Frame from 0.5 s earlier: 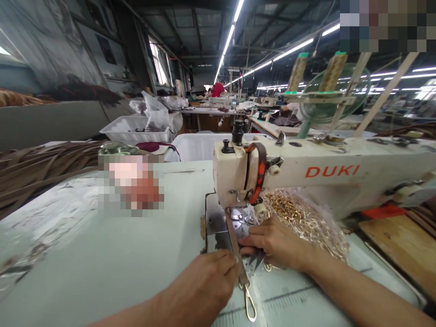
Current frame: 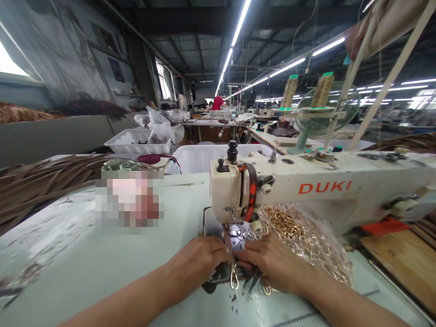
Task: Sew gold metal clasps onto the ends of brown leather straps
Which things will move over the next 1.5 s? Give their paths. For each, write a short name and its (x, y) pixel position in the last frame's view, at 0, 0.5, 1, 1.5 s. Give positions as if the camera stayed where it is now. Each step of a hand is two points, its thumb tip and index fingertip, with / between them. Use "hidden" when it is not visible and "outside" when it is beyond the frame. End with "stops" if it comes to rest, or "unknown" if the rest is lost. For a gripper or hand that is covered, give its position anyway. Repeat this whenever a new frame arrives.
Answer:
brown leather strap with gold clasp: (230, 249) (228, 241) (228, 240) outside
dark metal thread snips: (253, 277) (253, 274) (247, 272) (279, 317)
left hand: (229, 261)/(232, 268) (224, 238)/(229, 237) (218, 228)/(222, 231) outside
right hand: (245, 262)/(244, 266) (243, 258)/(246, 262) (238, 273)/(248, 265) outside/(265, 308)

